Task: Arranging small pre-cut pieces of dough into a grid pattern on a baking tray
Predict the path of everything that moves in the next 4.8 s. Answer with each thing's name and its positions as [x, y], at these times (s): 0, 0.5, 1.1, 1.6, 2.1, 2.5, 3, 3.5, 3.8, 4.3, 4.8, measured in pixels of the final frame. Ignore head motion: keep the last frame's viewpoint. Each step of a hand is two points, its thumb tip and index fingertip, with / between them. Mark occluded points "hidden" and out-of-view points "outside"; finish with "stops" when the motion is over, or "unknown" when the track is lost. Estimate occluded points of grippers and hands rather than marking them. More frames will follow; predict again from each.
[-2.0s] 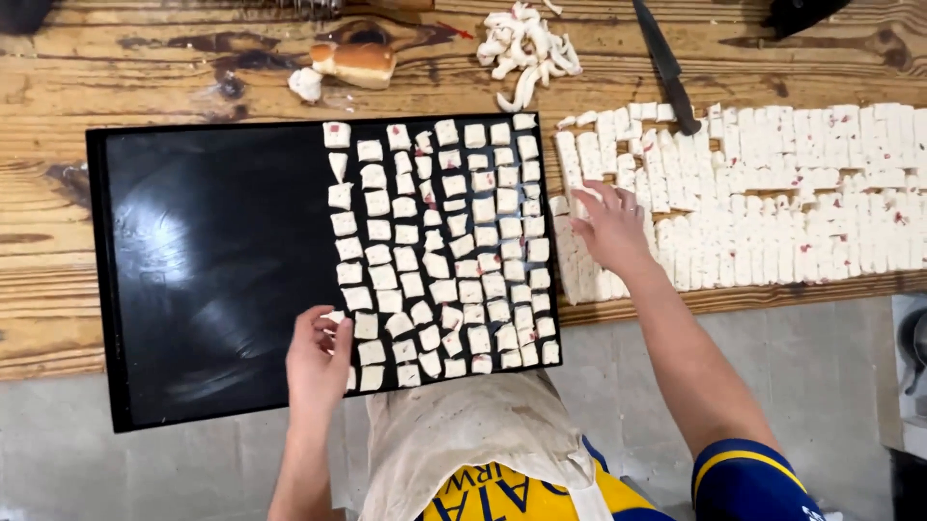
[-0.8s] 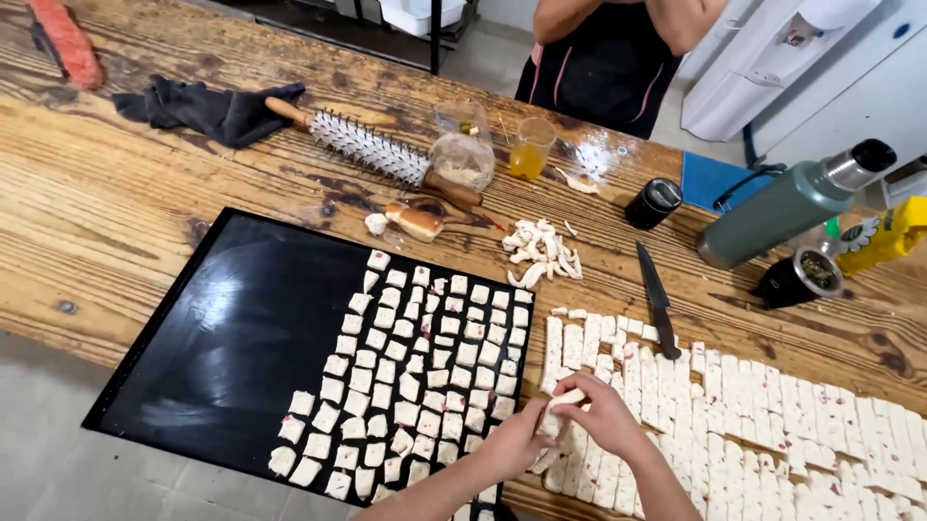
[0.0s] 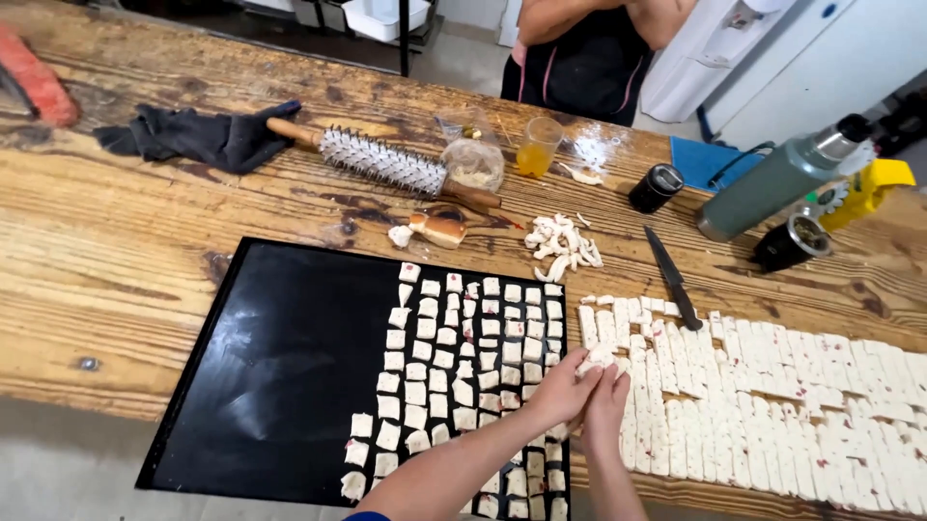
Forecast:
bunch of dough strips: [597, 362] [554, 344] [378, 427] [291, 408] [335, 403] [343, 399] [351, 385] hidden hidden hidden hidden
small dough square: hidden hidden [565, 366] [565, 366] [565, 366] [565, 366] [565, 366] [565, 366] [565, 366] [562, 348] [383, 292]
left hand: [611, 372]/[604, 362] [559, 336]/[570, 326] [372, 407]/[381, 397] [260, 397]/[281, 384] [330, 407]/[331, 380] [338, 393]/[342, 377] [346, 379]/[344, 371] [336, 354]/[337, 338] [293, 391]/[301, 379] [305, 392]/[316, 385] [320, 429]/[329, 422]
right hand: [609, 360]/[602, 359] [613, 328]/[619, 320] [409, 356]/[407, 347] [333, 390]/[333, 376] [349, 369]/[354, 359] [352, 353]/[361, 344] [355, 324]/[361, 317] [360, 302]/[364, 297] [424, 302]/[435, 287] [559, 344]/[560, 329] [385, 284]/[373, 278]

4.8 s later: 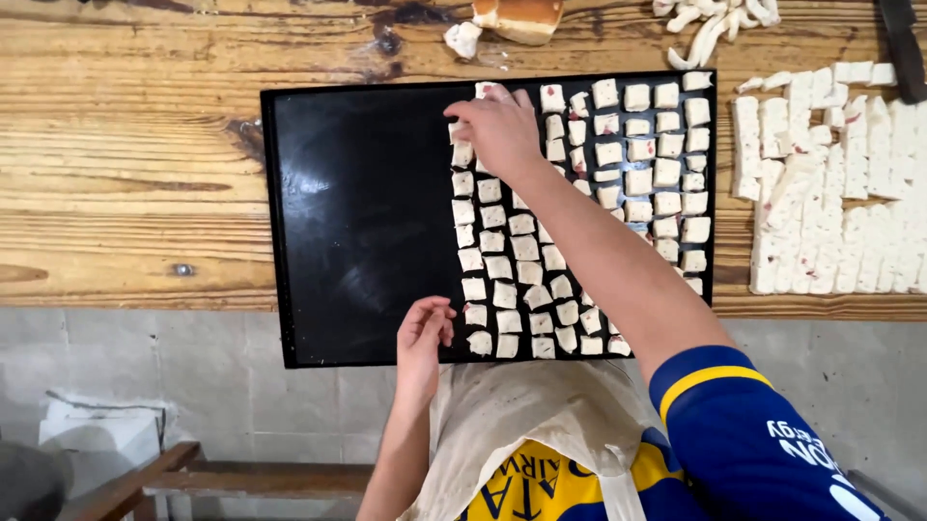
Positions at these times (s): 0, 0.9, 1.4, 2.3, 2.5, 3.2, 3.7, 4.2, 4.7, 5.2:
small dough square: hidden hidden [522, 190] [457, 99] stops
short dough strip: hidden [732, 228] [498, 268] [447, 314] [450, 346] hidden hidden hidden hidden hidden
scored dough strip: hidden hidden hidden hidden hidden [757, 135] [776, 156] [838, 165] [565, 313] [411, 357]
left hand: [439, 312]/[446, 304] [538, 288]/[550, 271] [508, 267]/[512, 254] [453, 323]/[440, 313] [457, 346]/[446, 334] [456, 332]/[434, 318] [729, 210]/[723, 200] [795, 231]/[781, 176] [564, 303]/[570, 276] [428, 349]/[422, 332]
right hand: [466, 124]/[447, 117] [741, 210]/[766, 186] [521, 186]/[525, 178] [437, 308]/[436, 297] [448, 303]/[446, 291] [595, 188]/[599, 170] [749, 139]/[759, 120] [830, 142]/[825, 119] [586, 226]/[579, 209] [421, 286]/[418, 272]

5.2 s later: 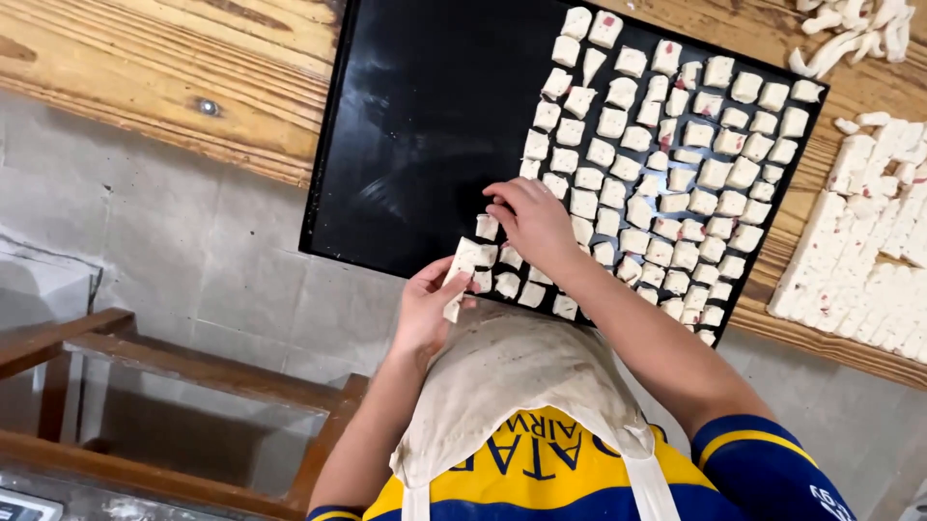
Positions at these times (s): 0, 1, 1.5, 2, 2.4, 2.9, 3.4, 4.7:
scored dough strip: [461, 275] [470, 233] [477, 204] hidden hidden hidden hidden hidden
short dough strip: hidden hidden hidden hidden hidden [893, 168] [710, 182] [520, 75]
left hand: [468, 275]/[463, 257] [476, 241]/[474, 222] [480, 211]/[467, 192] [490, 196]/[482, 164] [526, 231]/[535, 207] [709, 246]/[711, 212] [714, 195]/[712, 180] [503, 101]/[497, 80]
right hand: [486, 208]/[487, 192] [494, 163]/[499, 143] [496, 133]/[507, 117] [510, 101]/[517, 74] [857, 128]/[867, 113] [877, 167]/[905, 155] [738, 162]/[739, 150] [518, 55]/[519, 44]

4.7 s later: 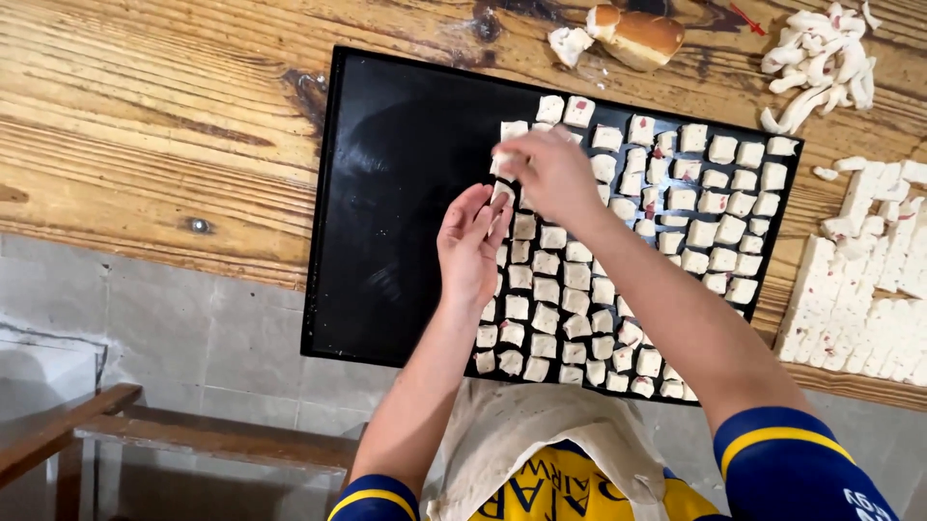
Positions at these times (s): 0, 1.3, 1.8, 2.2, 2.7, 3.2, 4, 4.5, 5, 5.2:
long dough strip: hidden [818, 259] [861, 304] [804, 299] [553, 348] [429, 404] [438, 368] [432, 336] [438, 340] [446, 335]
left hand: [489, 207]/[481, 187] [840, 349]/[831, 299] [834, 367]/[839, 323] [773, 293]/[790, 294] [567, 370]/[562, 348] [433, 426]/[424, 390] [426, 372]/[433, 344] [438, 349]/[421, 328] [439, 350]/[437, 325] [445, 349]/[441, 321]
right hand: [499, 163]/[499, 152] [822, 289]/[836, 251] [906, 314]/[920, 282] [923, 299]/[887, 275] [602, 330]/[593, 317] [452, 378]/[454, 354] [432, 380]/[437, 355] [458, 311]/[470, 298] [455, 303]/[456, 290] [450, 287]/[455, 272]

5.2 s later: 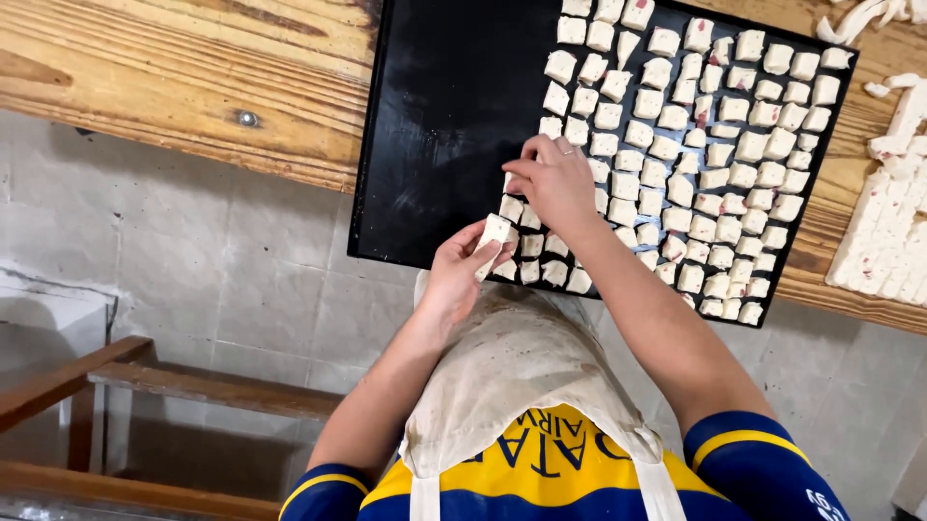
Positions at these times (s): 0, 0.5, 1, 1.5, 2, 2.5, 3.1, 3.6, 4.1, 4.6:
long dough strip: [491, 243] [499, 226] [508, 206] [525, 97] [535, 98] [535, 98] [535, 98] hidden hidden hidden
small dough piece: hidden hidden hidden hidden hidden [889, 162] [735, 175] [537, 63] stops
small dough piece: hidden hidden hidden hidden hidden hidden [728, 219] [529, 148] [545, 33] [557, 31]
left hand: [498, 244]/[492, 220] [505, 228]/[503, 203] [513, 202]/[501, 190] [526, 186]/[523, 167] [564, 216]/[575, 212] [760, 231]/[764, 222] [738, 220]/[732, 202] [533, 149]/[519, 135] [535, 79]/[521, 56] [457, 173]/[456, 165]
right hand: [505, 183]/[510, 168] [514, 155]/[523, 141] [517, 119]/[523, 105] [531, 86]/[538, 65] [902, 122]/[910, 100] [907, 171]/[914, 153] [757, 184]/[770, 155] [546, 56]/[541, 44] [538, 32]/[542, 21] [822, 63]/[852, 44]

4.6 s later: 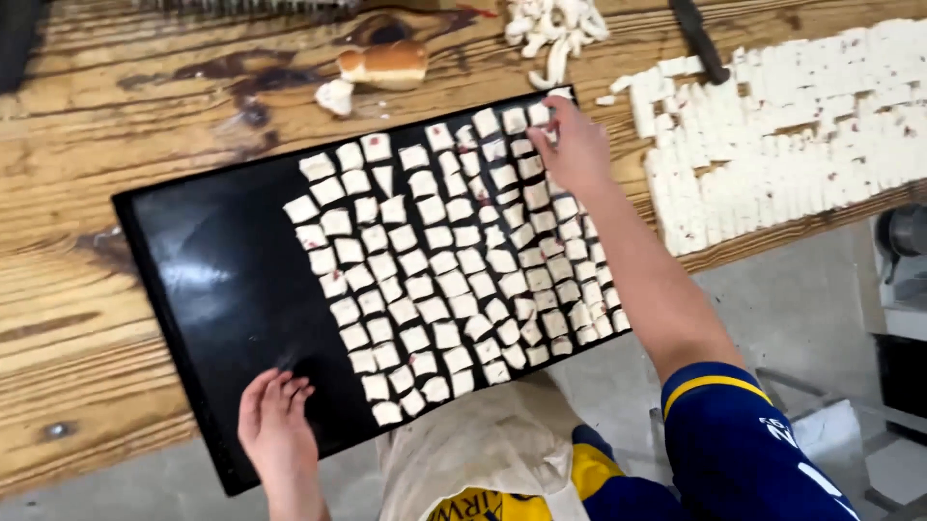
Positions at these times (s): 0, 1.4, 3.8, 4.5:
black baking tray: [380, 282] [380, 282] [199, 431] [330, 310]
left hand: [274, 383]/[272, 373] [428, 314]/[417, 288] outside outside/[365, 513]
right hand: [529, 131]/[543, 105] [393, 186]/[388, 167] [410, 455]/[402, 448] [532, 375]/[526, 381]

